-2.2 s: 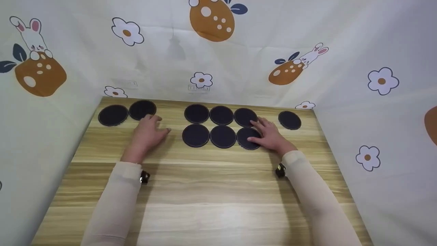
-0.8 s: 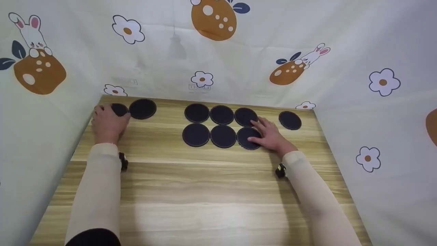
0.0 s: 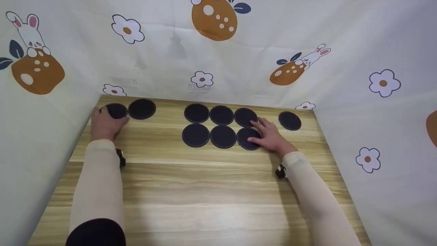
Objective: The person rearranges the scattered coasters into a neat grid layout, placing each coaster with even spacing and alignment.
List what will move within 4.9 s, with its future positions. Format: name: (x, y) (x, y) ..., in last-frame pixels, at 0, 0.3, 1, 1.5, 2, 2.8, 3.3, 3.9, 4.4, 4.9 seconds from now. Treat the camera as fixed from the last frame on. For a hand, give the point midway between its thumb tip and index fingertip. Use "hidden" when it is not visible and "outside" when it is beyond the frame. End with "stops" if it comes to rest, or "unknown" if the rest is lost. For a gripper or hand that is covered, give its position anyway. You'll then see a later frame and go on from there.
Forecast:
round black coaster: (113, 113) (113, 113) (114, 113) (126, 112) (139, 115) (157, 126) (168, 134) (181, 146) (190, 154) (196, 159)
left hand: (113, 115) (113, 115) (114, 117) (125, 115) (137, 118) (155, 129) (166, 138) (180, 149) (189, 157) (195, 162)

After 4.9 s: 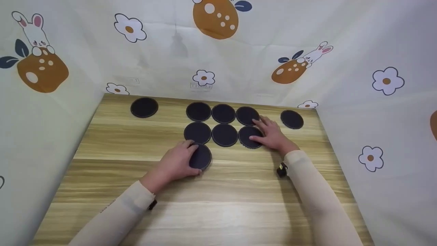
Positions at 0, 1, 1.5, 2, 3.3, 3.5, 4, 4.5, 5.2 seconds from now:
left hand: (197, 160) (198, 162) (198, 162) (198, 162) (156, 112) (147, 108) (144, 109) stops

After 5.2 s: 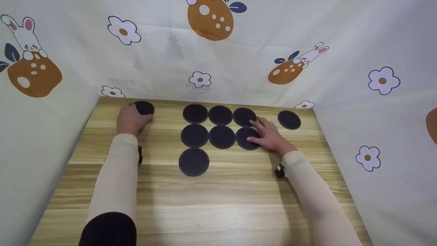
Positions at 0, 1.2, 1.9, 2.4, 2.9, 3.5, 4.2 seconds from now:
round black coaster: (141, 111) (153, 111) (165, 114) (178, 120) (194, 124) (206, 134) (218, 146)
left hand: (140, 115) (151, 115) (162, 116) (175, 122) (191, 127) (204, 136) (216, 149)

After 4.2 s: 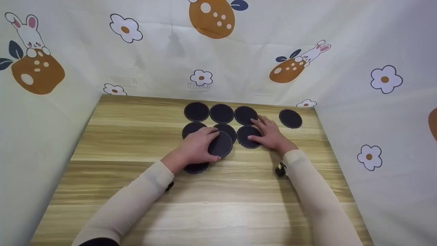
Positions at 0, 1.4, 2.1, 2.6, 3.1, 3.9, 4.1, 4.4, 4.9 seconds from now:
round black coaster: (219, 144) (226, 158) stops
left hand: (217, 147) (225, 160) (225, 162) (225, 163) (225, 163) (225, 164) (225, 164) (222, 159) (209, 153)

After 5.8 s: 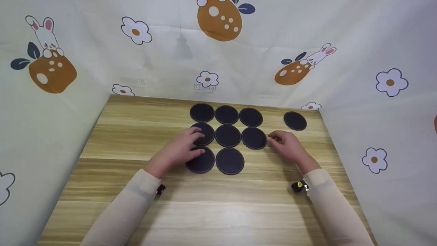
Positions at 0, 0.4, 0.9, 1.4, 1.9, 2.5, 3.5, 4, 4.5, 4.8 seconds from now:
right hand: (265, 140) (267, 151) (266, 153) (269, 151) (290, 131) (292, 121) (289, 122) (288, 123) (287, 124) (284, 126)

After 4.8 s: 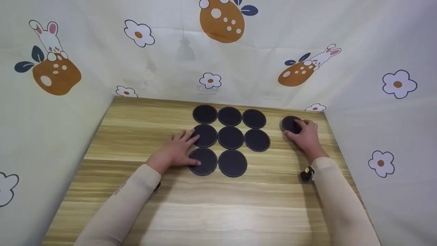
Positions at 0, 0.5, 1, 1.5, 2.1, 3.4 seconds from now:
round black coaster: (292, 126) (286, 134) (279, 141) (273, 149) (268, 158) (262, 166)
right hand: (288, 128) (280, 137) (273, 145) (267, 153) (262, 162) (255, 169)

